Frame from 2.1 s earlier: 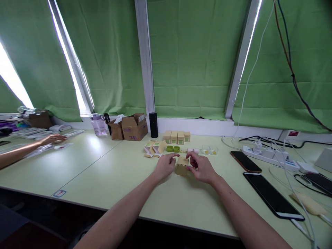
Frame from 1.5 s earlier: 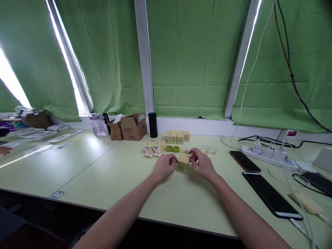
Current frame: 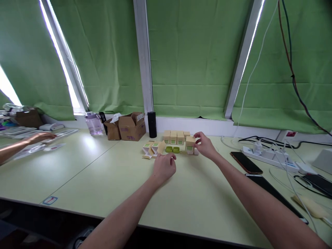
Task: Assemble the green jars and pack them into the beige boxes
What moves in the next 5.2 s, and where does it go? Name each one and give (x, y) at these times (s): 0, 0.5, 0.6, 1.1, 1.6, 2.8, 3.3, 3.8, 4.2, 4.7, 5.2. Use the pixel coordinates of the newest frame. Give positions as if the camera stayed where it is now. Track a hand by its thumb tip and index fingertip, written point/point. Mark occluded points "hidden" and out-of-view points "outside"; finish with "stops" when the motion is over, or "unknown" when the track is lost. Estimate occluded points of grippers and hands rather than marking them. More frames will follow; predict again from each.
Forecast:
green jar: (176, 149) (176, 149) (176, 149) (176, 149) (176, 149) (176, 151) (186, 158) stops
left hand: (170, 160)/(174, 161) (172, 163)/(176, 163) (172, 163)/(177, 163) (173, 163)/(177, 164) (173, 164)/(178, 165) (171, 154)/(173, 155) (179, 163)/(182, 161) (179, 162)/(183, 155) (178, 160)/(181, 153) (178, 158)/(179, 156) (178, 160)/(179, 158)
right hand: (193, 145)/(194, 138) (193, 142)/(191, 137) (193, 143)/(191, 138) (191, 147)/(189, 144) (191, 148)/(188, 142) (189, 166)/(186, 162) (188, 163)/(188, 152) (187, 163)/(189, 152) (187, 160)/(187, 152) (185, 162)/(185, 152) (187, 162)/(187, 154)

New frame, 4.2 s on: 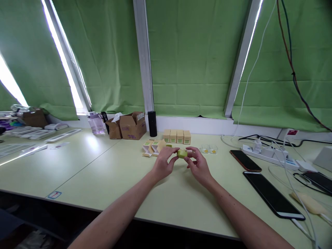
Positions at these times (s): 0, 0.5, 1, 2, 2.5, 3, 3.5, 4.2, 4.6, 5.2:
green jar: (182, 154) (183, 154) (184, 154) (177, 151) (173, 148) (173, 149) (173, 148) (176, 152) (177, 154) (178, 154)
small gold metal clip: hidden hidden hidden hidden hidden hidden (183, 162) (186, 155) stops
left hand: (177, 157)/(180, 150) (177, 155)/(178, 154) (177, 157)/(178, 155) (178, 158)/(177, 148) (176, 156)/(171, 146) (176, 156)/(171, 146) (175, 155)/(171, 146) (177, 158)/(174, 148) (178, 160)/(175, 149) (179, 161)/(177, 150)
right hand: (185, 157)/(186, 150) (184, 160)/(184, 150) (185, 159)/(185, 152) (187, 159)/(186, 159) (189, 161)/(184, 157) (187, 157)/(184, 158) (187, 162)/(182, 161) (186, 153)/(185, 152) (188, 150)/(189, 156) (185, 156)/(187, 152)

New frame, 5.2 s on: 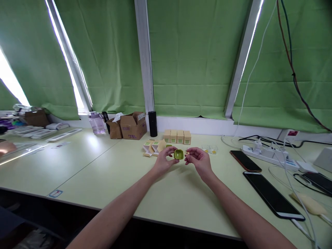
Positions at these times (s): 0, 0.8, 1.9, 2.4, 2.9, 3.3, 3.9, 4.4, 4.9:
left hand: (179, 161)/(177, 150) (182, 164)/(180, 153) (183, 165)/(182, 154) (183, 165)/(182, 154) (181, 163)/(180, 152) (177, 155)/(178, 154) (177, 157)/(177, 159) stops
right hand: (185, 155)/(187, 152) (187, 158)/(184, 157) (186, 158)/(184, 161) (186, 159)/(183, 159) (186, 162)/(180, 150) (187, 159)/(183, 149) (186, 161)/(182, 153) stops

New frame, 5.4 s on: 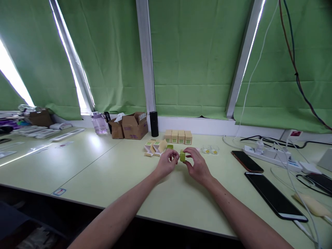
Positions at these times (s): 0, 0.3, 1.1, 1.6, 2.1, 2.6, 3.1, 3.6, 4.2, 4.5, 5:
left hand: (179, 156)/(177, 158) (178, 156)/(177, 158) (177, 155)/(176, 157) (176, 156)/(177, 148) (180, 159)/(182, 149) stops

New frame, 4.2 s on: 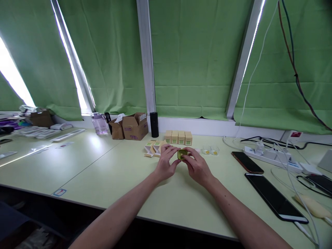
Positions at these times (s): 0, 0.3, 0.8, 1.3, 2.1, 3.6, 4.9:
pinkish-white round insert: hidden hidden hidden hidden (197, 151) (198, 150) (190, 156)
left hand: (180, 159)/(181, 150) (180, 159)/(181, 150) (180, 158)/(181, 150) (177, 157)/(180, 148) (183, 164)/(186, 153) (178, 159)/(175, 149) (178, 161)/(176, 150)
right hand: (186, 160)/(180, 157) (186, 159)/(180, 157) (186, 159)/(179, 155) (187, 154)/(186, 152) (189, 152)/(186, 160) (199, 150)/(198, 149) (187, 158)/(187, 153)

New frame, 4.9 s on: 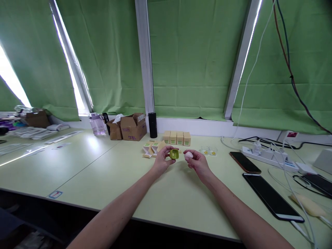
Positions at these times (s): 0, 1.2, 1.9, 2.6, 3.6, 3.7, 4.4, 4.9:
pinkish-white round insert: (188, 156) (183, 157) (183, 158) (180, 155) stops
left hand: (176, 161)/(174, 150) (178, 164)/(180, 153) (180, 165)/(180, 153) (177, 157)/(180, 149) (181, 157)/(183, 151) (181, 157)/(182, 151) (181, 155)/(179, 150) (182, 158)/(182, 149)
right hand: (185, 158)/(186, 153) (180, 158)/(181, 157) (181, 156)/(180, 158) (182, 159)/(183, 152) (183, 160)/(178, 152) stops

